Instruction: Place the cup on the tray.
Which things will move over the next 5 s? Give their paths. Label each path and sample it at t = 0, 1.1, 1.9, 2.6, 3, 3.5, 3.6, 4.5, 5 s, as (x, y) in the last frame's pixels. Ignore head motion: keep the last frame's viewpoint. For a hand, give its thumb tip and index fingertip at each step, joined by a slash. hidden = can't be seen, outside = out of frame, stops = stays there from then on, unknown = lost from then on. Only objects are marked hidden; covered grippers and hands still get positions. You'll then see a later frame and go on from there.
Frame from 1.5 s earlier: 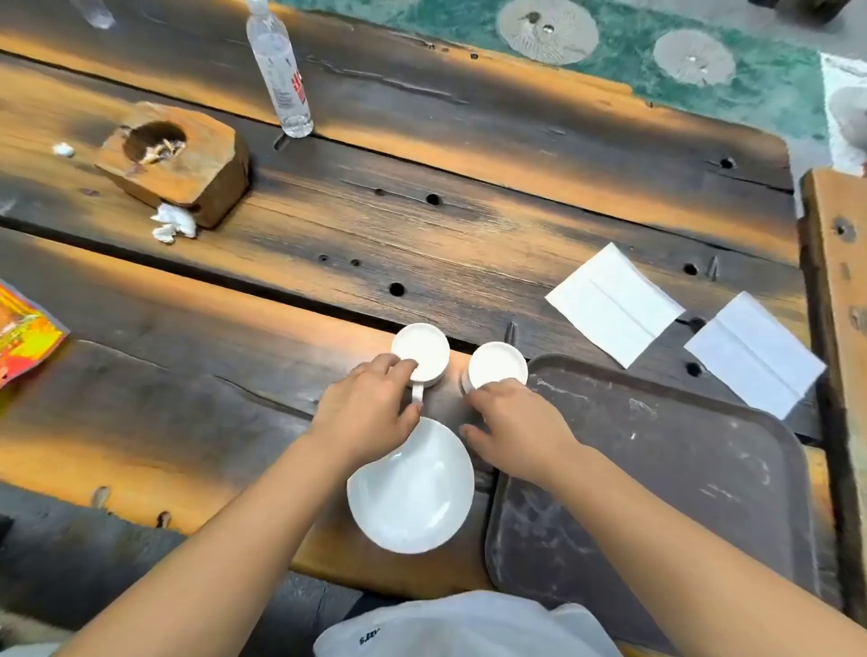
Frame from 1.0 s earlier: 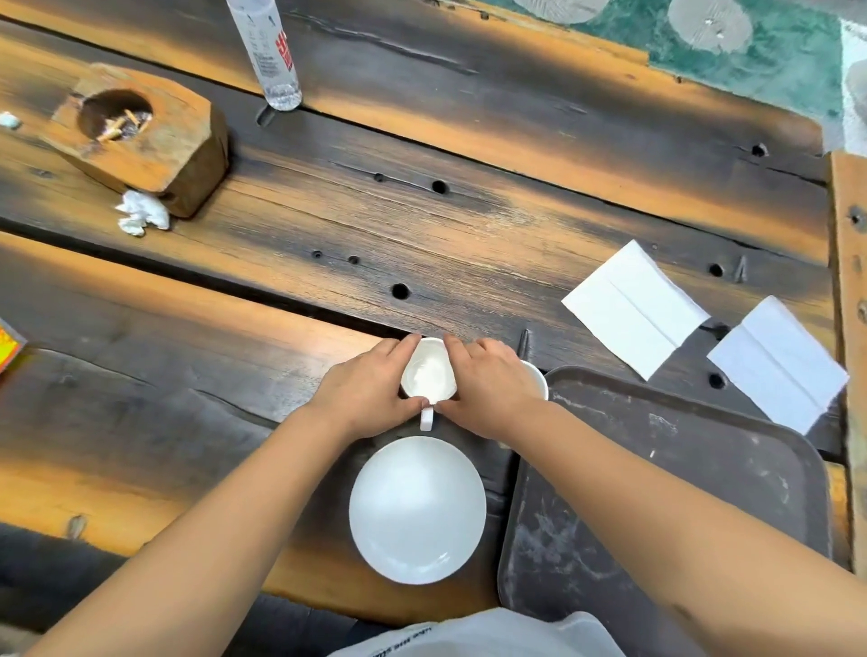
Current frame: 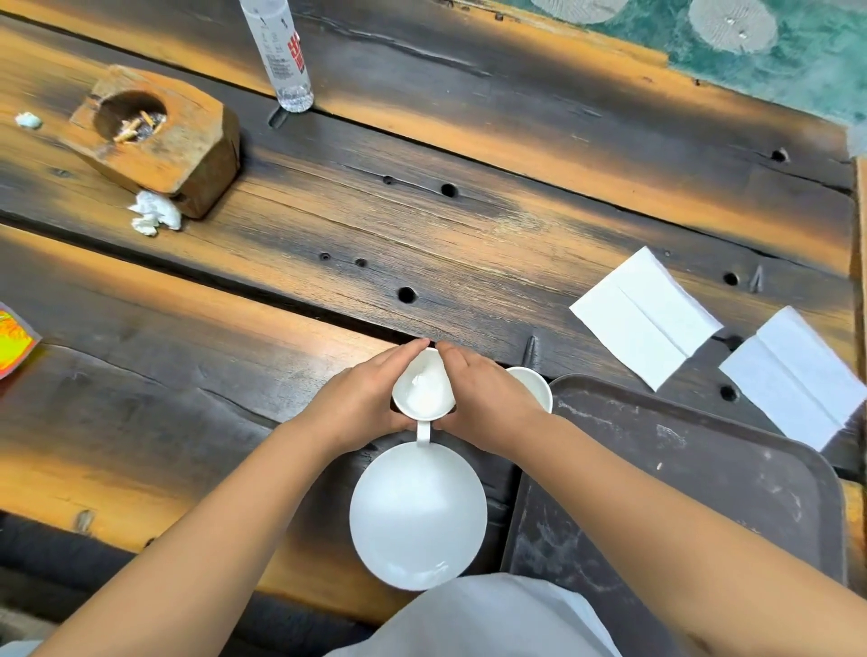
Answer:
white mug: (424, 387) (656, 589) (859, 623) (837, 551) (823, 535) (811, 528) (812, 528) (813, 526) (805, 524)
left hand: (423, 423)/(427, 336) (637, 636)/(667, 530) outside/(852, 559) (841, 590)/(848, 519) (840, 574)/(835, 505) (828, 575)/(810, 482) (832, 573)/(810, 483) (826, 568)/(808, 478) (825, 583)/(788, 488)
right hand: (427, 415)/(437, 340) (647, 641)/(669, 507) outside (844, 589)/(842, 507) (828, 569)/(832, 495) (825, 567)/(824, 499) (831, 569)/(824, 497) (835, 567)/(845, 498) (851, 604)/outside

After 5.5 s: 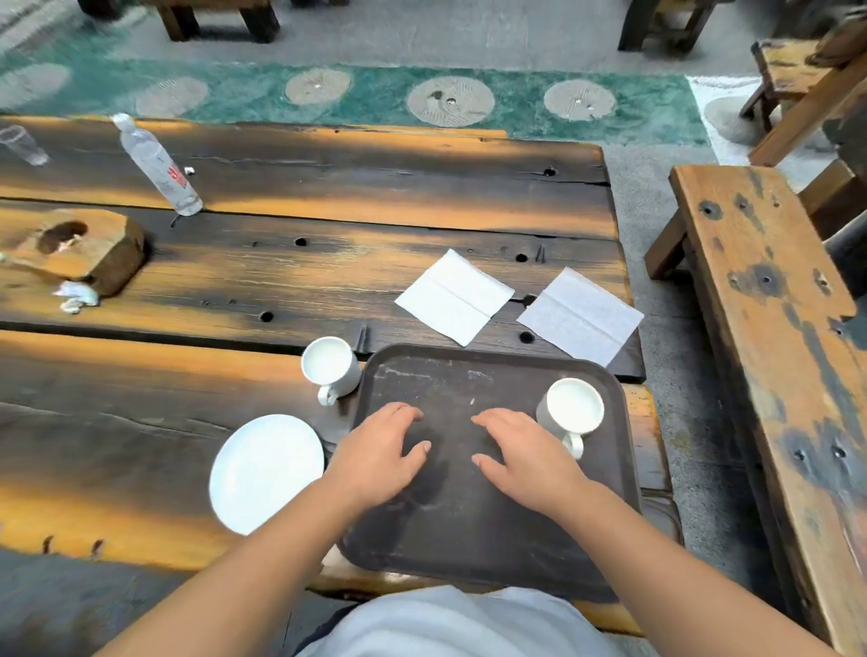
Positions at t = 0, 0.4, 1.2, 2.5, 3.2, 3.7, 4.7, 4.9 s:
white mug: (331, 366) (331, 366) (334, 365) (345, 374) (426, 389) (439, 388) stops
left hand: (429, 438)/(423, 412) (323, 423)/(325, 401) (317, 388)/(320, 334) (329, 392)/(336, 336) (414, 407)/(420, 351) (431, 402)/(431, 354) (352, 409)/(358, 381) (303, 426)/(309, 402)
right hand: (475, 452)/(474, 414) (372, 437)/(374, 408) (326, 379)/(345, 332) (339, 391)/(353, 337) (421, 407)/(437, 357) (437, 404)/(447, 356) (392, 396)/(392, 371) (342, 423)/(342, 400)

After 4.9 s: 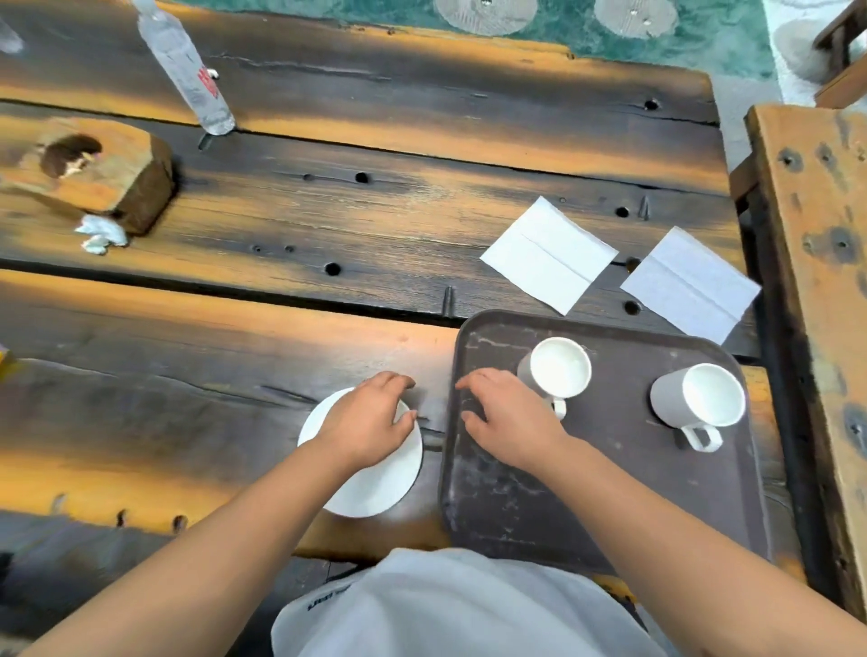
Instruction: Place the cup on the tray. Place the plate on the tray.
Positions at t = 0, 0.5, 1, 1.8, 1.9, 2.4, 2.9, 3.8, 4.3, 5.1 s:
white plate: (363, 461) (365, 449) (365, 450) (432, 466) (447, 472) (504, 481) (525, 480) (523, 480) (508, 476) (508, 476)
left hand: (412, 407)/(411, 378) (328, 452)/(311, 411) (316, 448)/(309, 429) (376, 456)/(381, 438) (393, 462)/(398, 442) (464, 468)/(460, 449) (492, 466)/(487, 448) (493, 466)/(486, 444) (513, 431)/(501, 395) (558, 312)/(553, 282)
right hand: (465, 409)/(457, 381) (402, 447)/(413, 413) (405, 443)/(414, 412) (479, 472)/(487, 453) (496, 478)/(503, 460) (561, 487)/(566, 468) (590, 479)/(589, 459) (578, 478)/(595, 455) (601, 443)/(607, 426) (602, 320)/(606, 303)

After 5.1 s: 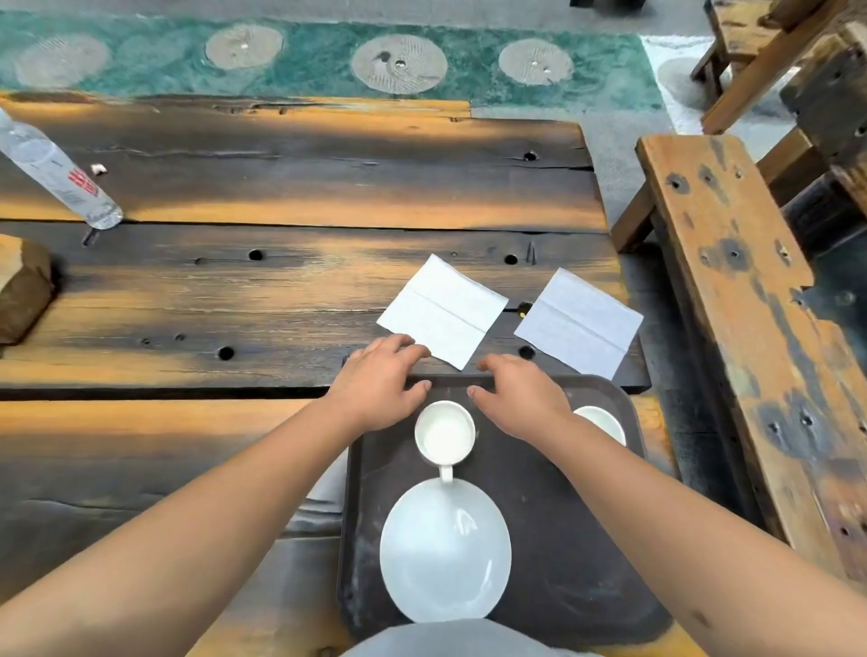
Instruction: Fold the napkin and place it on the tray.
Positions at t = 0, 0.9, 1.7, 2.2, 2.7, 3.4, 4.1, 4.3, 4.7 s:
white paper napkin: (443, 310) (439, 307) (433, 301) (432, 301) (433, 306) (426, 309) (431, 316) stops
left hand: (427, 381)/(425, 349) (418, 328)/(416, 296) (413, 324)/(412, 296) (403, 336)/(404, 314) (403, 338)/(405, 317) (404, 331)/(385, 297) (416, 322)/(401, 297) (385, 307)/(391, 305) (393, 338)/(393, 338)
right hand: (472, 382)/(479, 363) (449, 320)/(462, 294) (452, 316)/(461, 282) (453, 313)/(462, 280) (455, 270)/(458, 251) (447, 275)/(449, 277) (444, 302)/(446, 302) (447, 305)/(449, 305) (459, 330)/(461, 329)

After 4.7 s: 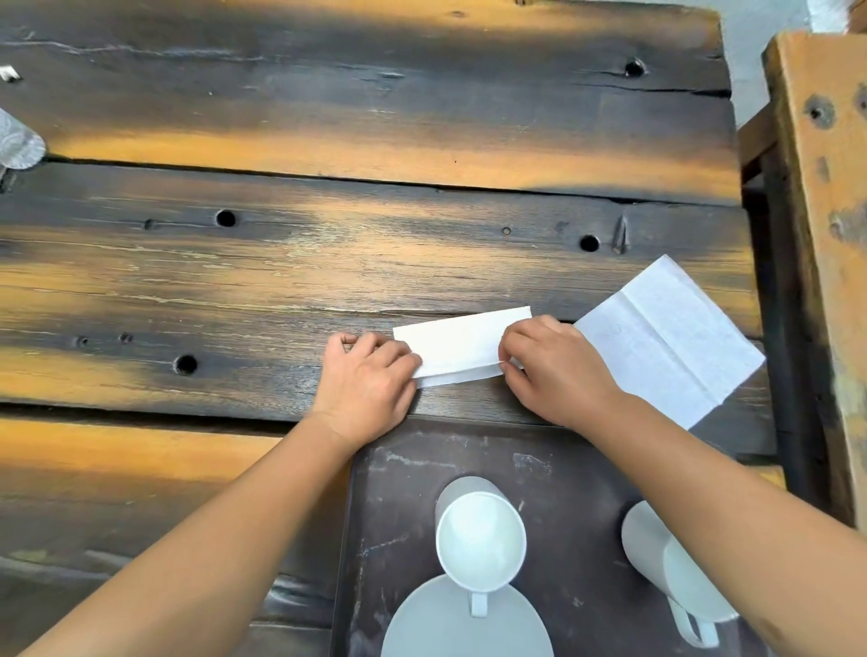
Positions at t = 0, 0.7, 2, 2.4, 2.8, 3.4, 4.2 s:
white paper napkin: (462, 347) (464, 354) (529, 498) outside outside outside outside
left hand: (410, 369)/(410, 363) (419, 333)/(409, 317) (437, 533)/(435, 566) outside outside outside/(593, 656) outside
right hand: (507, 364)/(509, 362) (503, 321)/(502, 303) (646, 554)/(652, 576) outside outside outside outside

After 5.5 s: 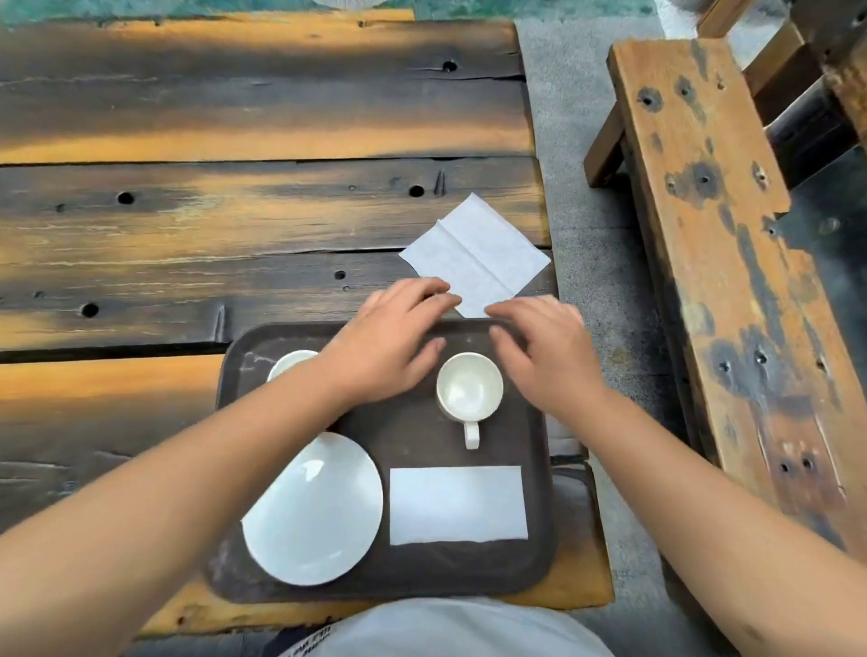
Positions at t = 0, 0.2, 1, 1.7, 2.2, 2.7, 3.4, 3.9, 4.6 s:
pale lavender paper napkin: (475, 253) (475, 253) (473, 242) (458, 244) (463, 240) (456, 248) (460, 258) (466, 411) (460, 519)
left hand: (438, 341)/(450, 298) (434, 293)/(445, 263) (429, 290)/(441, 267) (428, 291)/(441, 262) (431, 287)/(435, 253) (431, 238)/(428, 234) (403, 247)/(403, 247) (399, 376)/(404, 387) (404, 498)/(405, 500)
right hand: (497, 328)/(491, 314) (505, 291)/(504, 272) (501, 258)/(517, 234) (461, 251)/(477, 229) (483, 247)/(484, 248) (481, 250)/(483, 247) (507, 252)/(515, 247) (526, 389)/(516, 378) (509, 503)/(505, 506)

